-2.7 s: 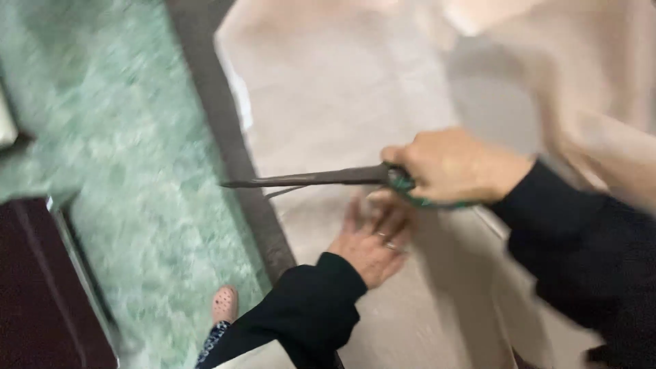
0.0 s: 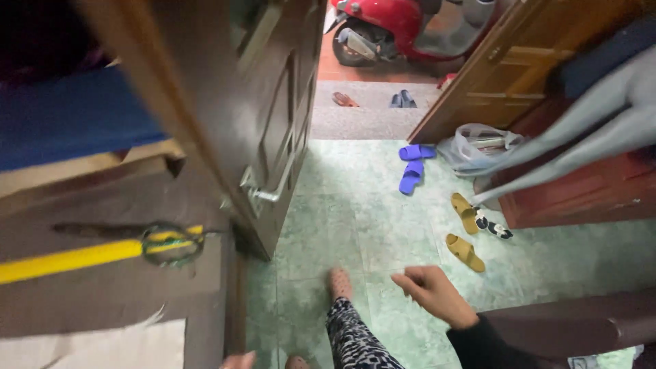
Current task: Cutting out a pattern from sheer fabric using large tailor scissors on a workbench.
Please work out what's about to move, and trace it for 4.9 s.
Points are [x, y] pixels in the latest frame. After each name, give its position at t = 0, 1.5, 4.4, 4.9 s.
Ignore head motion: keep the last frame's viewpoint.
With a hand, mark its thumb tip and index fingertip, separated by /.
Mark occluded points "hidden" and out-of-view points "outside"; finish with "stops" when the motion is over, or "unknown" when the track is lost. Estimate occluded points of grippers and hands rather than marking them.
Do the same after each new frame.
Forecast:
right hand: [389, 278]/[411, 295] outside [604, 306]/[601, 302] outside

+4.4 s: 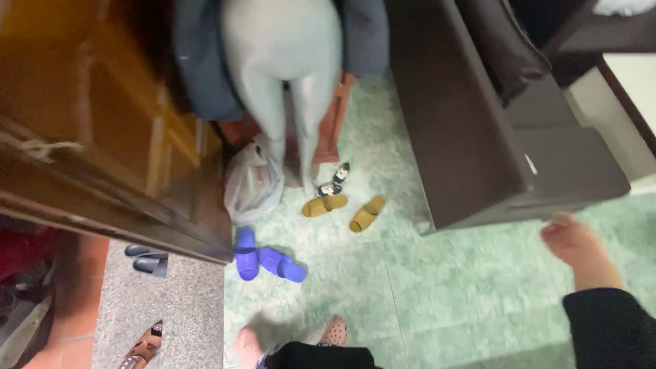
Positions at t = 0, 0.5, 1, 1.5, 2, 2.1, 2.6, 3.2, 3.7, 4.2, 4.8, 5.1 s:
right hand: [556, 217]/[551, 217] outside outside outside outside outside outside outside outside unknown

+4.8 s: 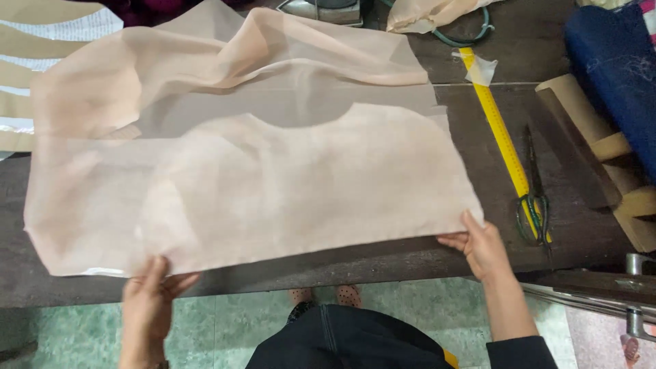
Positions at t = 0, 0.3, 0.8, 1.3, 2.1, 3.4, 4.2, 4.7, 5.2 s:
curved sheer peach pattern piece: [313, 190] [316, 215] [316, 217] [314, 218] [311, 215] outside outside outside outside
left hand: [163, 258]/[165, 269] [185, 277]/[195, 284] [185, 280]/[187, 288] [184, 279]/[187, 286] [181, 293]/[186, 285] outside outside outside outside
right hand: [463, 211]/[454, 222] [455, 229]/[455, 232] [450, 231]/[450, 234] [449, 231]/[445, 235] [454, 221]/[446, 228] outside outside outside outside

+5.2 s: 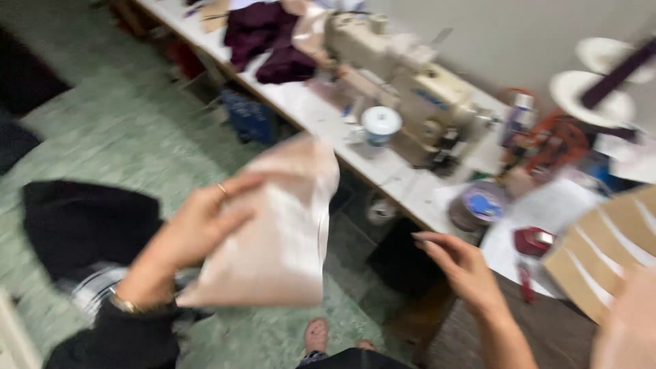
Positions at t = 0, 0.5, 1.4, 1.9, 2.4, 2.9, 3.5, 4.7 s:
curved sheer peach pattern piece: [277, 225] [59, 259] [131, 245] hidden hidden hidden hidden hidden
large sheer peach fabric sheet: [630, 328] [630, 328] [630, 328] [630, 328] [630, 328] [630, 328] [630, 328] outside
left hand: [251, 209]/[263, 178] [6, 298]/outside [166, 221]/[171, 212] [347, 238]/[346, 210] outside outside outside outside
right hand: [426, 245]/[415, 237] [393, 247]/[387, 249] [426, 296]/[420, 297] outside outside outside outside outside

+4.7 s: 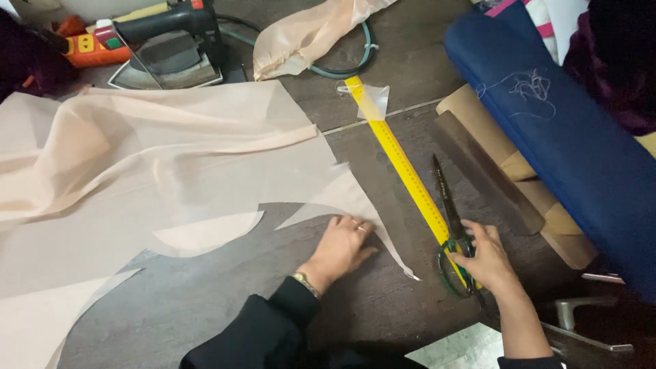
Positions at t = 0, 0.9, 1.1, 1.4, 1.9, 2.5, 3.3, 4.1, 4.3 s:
large green-handled tailor scissors: [454, 228] [456, 225] [461, 225] [392, 226] [312, 247] [314, 248] [373, 228] stops
large sheer peach fabric sheet: [144, 174] [134, 197] [120, 209] [119, 214] [108, 232] [115, 231] [112, 236] [95, 251] [90, 256]
left hand: [372, 252]/[372, 228] [315, 306]/[303, 290] [290, 304]/[281, 298] [287, 284]/[286, 261] outside/[221, 368] [300, 329]/[295, 320] [261, 322]/[263, 317] [246, 326]/[249, 312] [238, 329]/[247, 314]
right hand: [452, 256]/[464, 225] [449, 257]/[469, 227] [455, 252]/[469, 229] [388, 246]/[388, 238] [318, 270]/[309, 256] [319, 270]/[314, 252] [372, 253]/[386, 226] [255, 313]/[237, 302] [254, 313]/[243, 310]

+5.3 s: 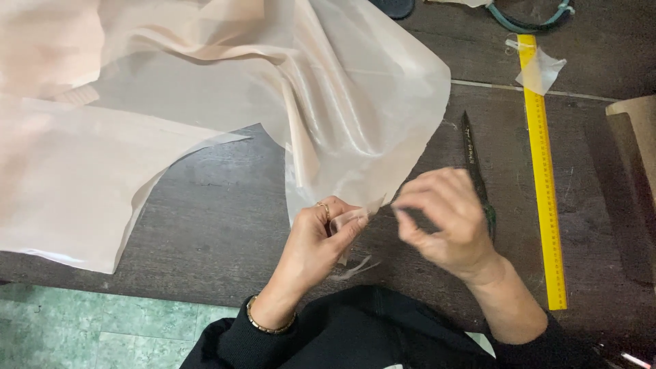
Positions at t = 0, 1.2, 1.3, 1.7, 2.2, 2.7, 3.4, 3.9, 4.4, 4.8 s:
large sheer peach fabric sheet: [241, 92] [241, 94] [240, 91] [249, 88] [274, 91] [286, 95] stops
thin pale thread: hidden [446, 185] [469, 185] hidden hidden hidden outside outside outside outside
small sheer fabric scrap: [539, 71] [539, 71] [539, 71] [539, 71] [539, 71] [539, 71] [539, 71] [539, 71] [527, 63] [557, 66]
left hand: [366, 224]/[343, 253] [337, 215]/[339, 204] [328, 212]/[331, 204] [362, 241]/[371, 226] [368, 259]/[371, 237] [332, 245]/[333, 222] [328, 234]/[331, 217] [327, 240]/[329, 221] [318, 238]/[319, 222] [315, 237]/[317, 224]
right hand: [397, 210]/[393, 207] [526, 170]/[531, 168] [550, 169]/[555, 167] [628, 161]/[640, 157] outside outside outside outside [512, 59]/[525, 45] [561, 51]/[566, 51]

